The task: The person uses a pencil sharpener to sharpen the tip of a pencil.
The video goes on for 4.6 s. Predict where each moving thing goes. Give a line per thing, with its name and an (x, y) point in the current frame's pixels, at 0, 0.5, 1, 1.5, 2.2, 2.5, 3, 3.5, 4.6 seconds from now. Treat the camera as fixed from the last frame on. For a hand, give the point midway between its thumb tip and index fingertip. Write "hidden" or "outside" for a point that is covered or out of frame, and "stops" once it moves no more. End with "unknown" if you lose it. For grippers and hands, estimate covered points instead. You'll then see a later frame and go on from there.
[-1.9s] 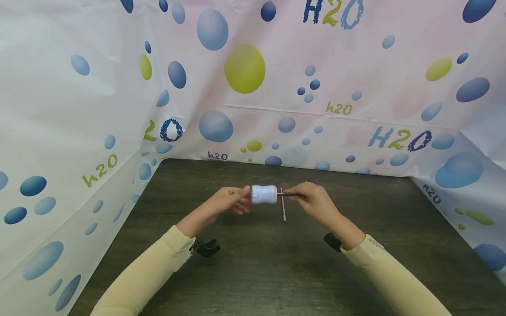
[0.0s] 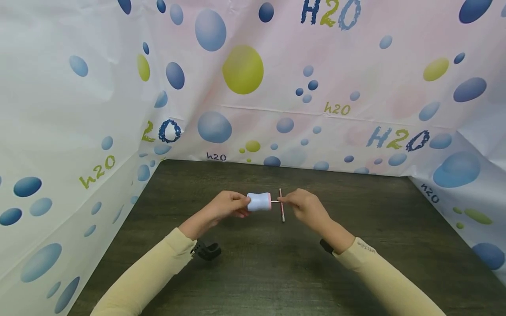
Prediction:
dark pencil: (277, 201) (280, 213) (282, 202) (278, 203) (281, 209) (281, 200) (278, 200) (280, 211) (278, 202)
left hand: (250, 202) (254, 211) (253, 191) (250, 202) (257, 211) (253, 190) (252, 202) (254, 211) (251, 202)
right hand: (285, 200) (283, 214) (284, 206) (285, 202) (283, 211) (284, 203) (284, 200) (282, 212) (284, 203)

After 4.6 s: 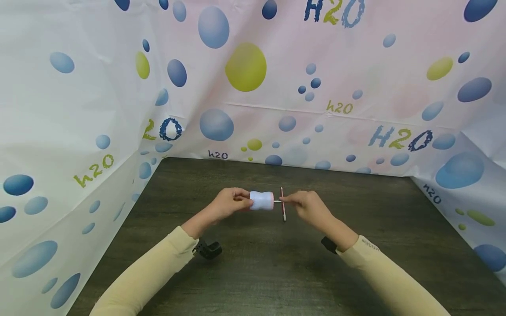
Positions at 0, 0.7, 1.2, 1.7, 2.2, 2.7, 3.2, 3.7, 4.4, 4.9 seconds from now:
light blue and pink pencil sharpener: (262, 201) (262, 202) (262, 199) (261, 201) (261, 200) (259, 201) (254, 197) (246, 191) (237, 190) (228, 187)
left hand: (252, 201) (258, 200) (252, 200) (252, 202) (252, 200) (252, 202) (247, 198) (238, 192) (227, 191) (219, 190)

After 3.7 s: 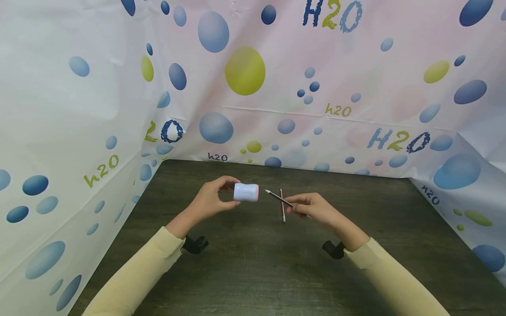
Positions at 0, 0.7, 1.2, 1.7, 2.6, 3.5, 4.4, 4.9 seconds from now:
light blue and pink pencil sharpener: (246, 192) (237, 191) (228, 188) (229, 189) (227, 190) (227, 191) hidden hidden
dark pencil: (287, 203) (285, 201) (278, 197) (266, 198) (260, 200) stops
left hand: (238, 194) (228, 193) (219, 192) stops
right hand: (287, 205) (283, 201) (278, 198) (266, 199) (258, 202) (260, 205) (260, 216) (259, 216)

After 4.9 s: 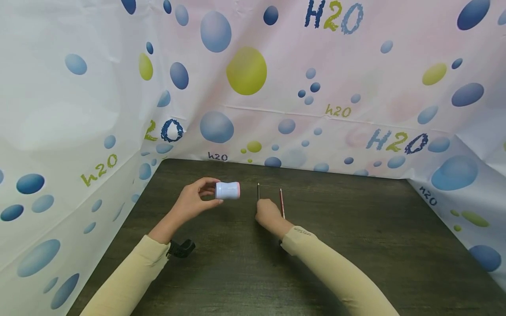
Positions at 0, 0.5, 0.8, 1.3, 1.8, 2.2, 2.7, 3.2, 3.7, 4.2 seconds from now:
light blue and pink pencil sharpener: hidden (226, 190) (221, 181) (216, 173) (219, 173) (225, 182) (227, 192) stops

